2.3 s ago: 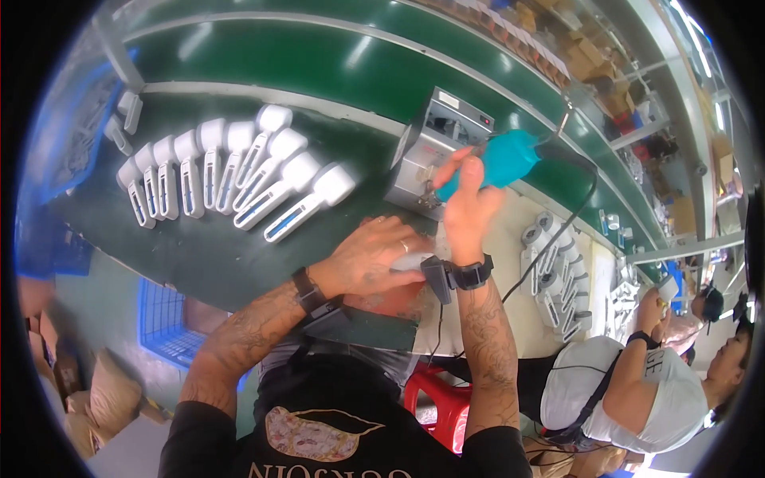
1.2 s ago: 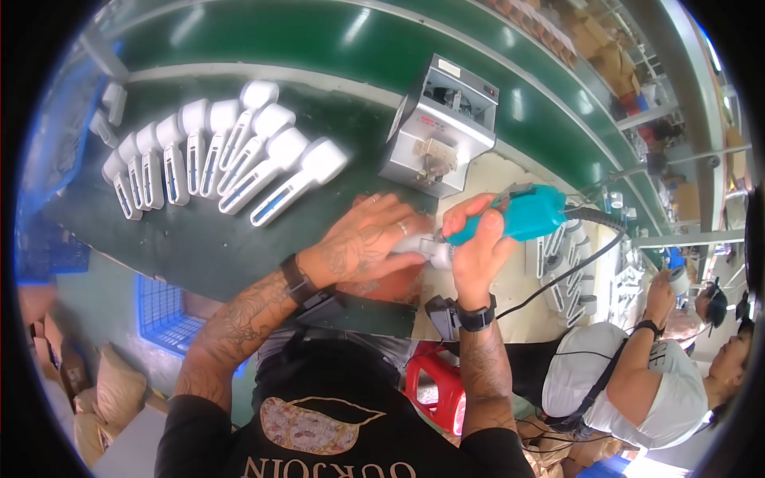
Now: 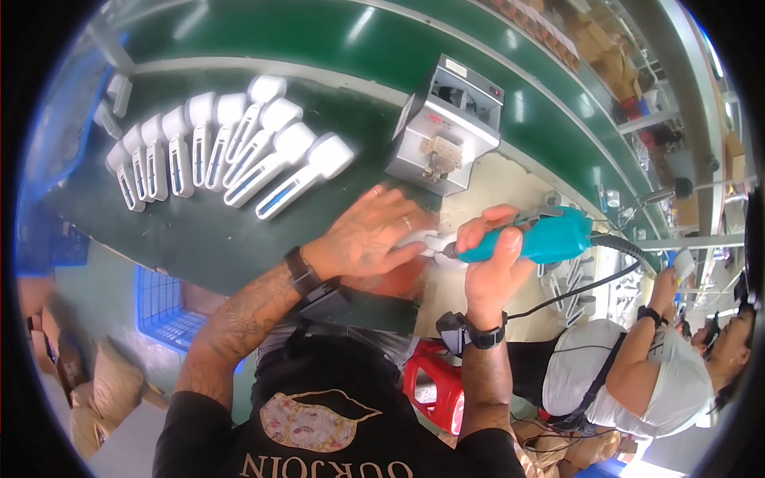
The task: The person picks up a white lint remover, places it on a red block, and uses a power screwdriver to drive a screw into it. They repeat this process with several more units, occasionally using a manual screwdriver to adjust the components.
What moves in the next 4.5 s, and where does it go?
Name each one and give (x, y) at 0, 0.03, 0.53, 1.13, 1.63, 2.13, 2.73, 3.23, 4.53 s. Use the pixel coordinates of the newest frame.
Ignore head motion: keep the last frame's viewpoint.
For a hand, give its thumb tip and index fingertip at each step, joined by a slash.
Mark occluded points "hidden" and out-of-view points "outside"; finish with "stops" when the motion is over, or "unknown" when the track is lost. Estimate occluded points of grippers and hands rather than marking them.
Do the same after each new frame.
teal power screwdriver: (528, 239) (528, 241) (521, 247) (530, 251) (530, 253) (544, 264) (542, 160) (499, 137) (500, 242)
left hand: (417, 248)/(430, 225) (416, 248)/(430, 224) (413, 249)/(430, 224) (415, 252)/(429, 230) (419, 257)/(422, 254) (450, 123)/(450, 117) (416, 256)/(425, 233) (413, 251)/(417, 236) (408, 253)/(427, 229)
right hand: (514, 227)/(488, 210) (512, 231)/(487, 211) (498, 238)/(478, 218) (529, 251)/(493, 219) (532, 255)/(490, 222) (541, 263)/(506, 233) (526, 142)/(505, 135) (478, 128)/(461, 130) (464, 233)/(455, 235)

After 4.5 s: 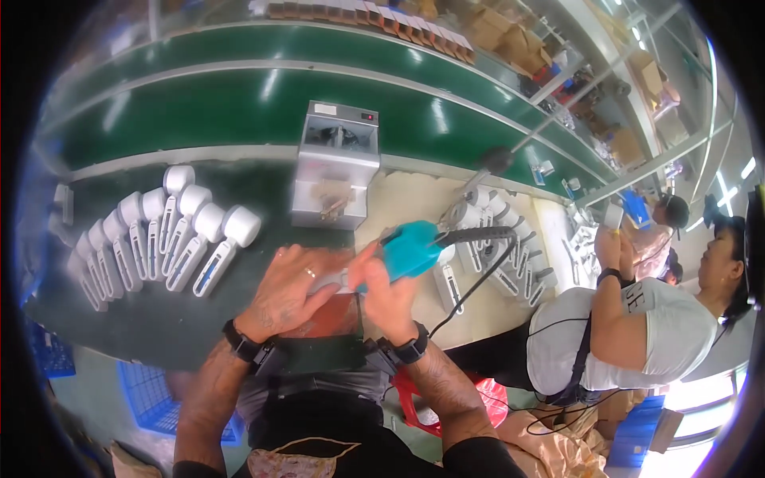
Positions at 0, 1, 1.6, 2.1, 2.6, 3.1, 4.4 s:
teal power screwdriver: (403, 253) (457, 331) (503, 361) (496, 345) (442, 211) (376, 158) (401, 220)
white lint remover: (335, 282) (76, 299) stops
white lint remover: (448, 276) hidden (446, 269) (405, 275) (350, 271) (334, 276) (338, 276)
left hand: (331, 291)/(340, 264) (86, 311)/(74, 306) (460, 284)/(437, 272) (395, 284)/(394, 267) (343, 283)/(340, 262) (344, 290)/(339, 262) (343, 290)/(336, 263)
right hand: (364, 257)/(360, 261) (464, 345)/(420, 319) (500, 380)/(464, 348) (483, 359)/(451, 331) (445, 206)/(402, 188) (354, 153)/(343, 157) (377, 222)/(367, 223)

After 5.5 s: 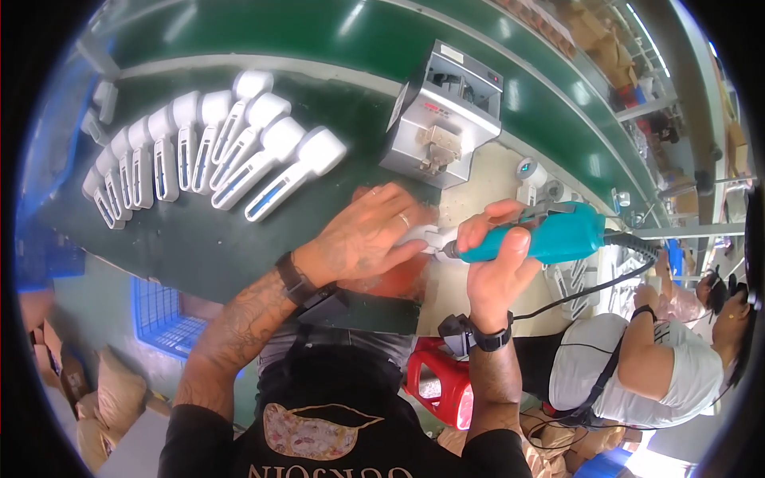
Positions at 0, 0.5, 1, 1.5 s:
teal power screwdriver: (534, 237) (521, 239) (520, 241) (518, 328)
white lint remover: (421, 238) (419, 239) (418, 249) (122, 218)
left hand: (417, 246)/(430, 217) (413, 248)/(418, 225) (416, 259)/(431, 230) (139, 241)/(117, 229)
right hand: (522, 231)/(491, 206) (501, 234)/(478, 218) (511, 245)/(483, 226) (556, 333)/(526, 303)

